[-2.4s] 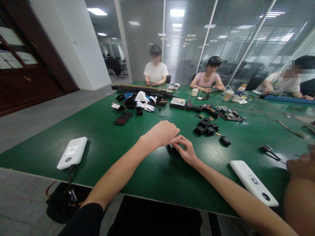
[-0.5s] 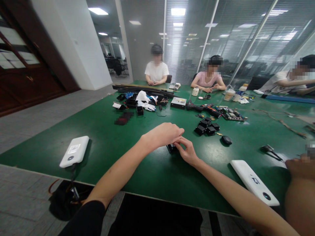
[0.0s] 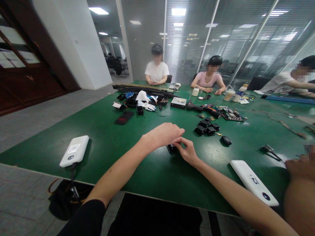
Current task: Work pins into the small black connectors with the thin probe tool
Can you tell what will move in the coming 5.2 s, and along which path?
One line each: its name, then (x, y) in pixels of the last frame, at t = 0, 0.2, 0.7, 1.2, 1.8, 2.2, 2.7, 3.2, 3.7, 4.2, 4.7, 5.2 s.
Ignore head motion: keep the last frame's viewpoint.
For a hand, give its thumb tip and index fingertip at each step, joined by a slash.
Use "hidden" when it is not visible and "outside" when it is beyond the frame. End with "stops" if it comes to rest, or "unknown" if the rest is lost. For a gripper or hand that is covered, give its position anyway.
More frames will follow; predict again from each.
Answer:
thin purple-handled probe tool: hidden hidden hidden hidden hidden hidden hidden (176, 136) (174, 137) (175, 135) (177, 133) (173, 142)
left hand: (181, 137)/(177, 136) (181, 137)/(177, 136) (181, 137)/(177, 136) (181, 137)/(178, 136) (181, 136)/(178, 135) (180, 136)/(177, 136) (181, 136)/(177, 136) (178, 233)/(176, 221) unknown

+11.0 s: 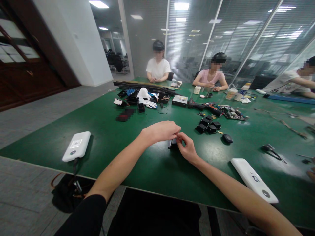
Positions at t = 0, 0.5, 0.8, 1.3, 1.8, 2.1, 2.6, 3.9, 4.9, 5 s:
left hand: (177, 136)/(174, 136) (177, 135)/(175, 136) (178, 136)/(175, 136) (177, 136)/(175, 136) (176, 135)/(174, 134) (179, 136)/(176, 135) (180, 135)/(177, 134) (179, 137)/(178, 139) (178, 133)/(179, 133) (179, 133)/(180, 133)

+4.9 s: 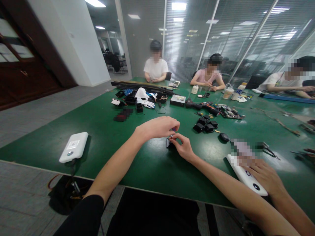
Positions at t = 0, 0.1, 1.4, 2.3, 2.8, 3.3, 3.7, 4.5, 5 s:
left hand: (175, 132)/(175, 132) (176, 132)/(177, 132) (181, 131)/(177, 129) (178, 128)/(176, 129) (178, 129)/(177, 129) (179, 129)/(180, 128) (178, 130)/(177, 130) stops

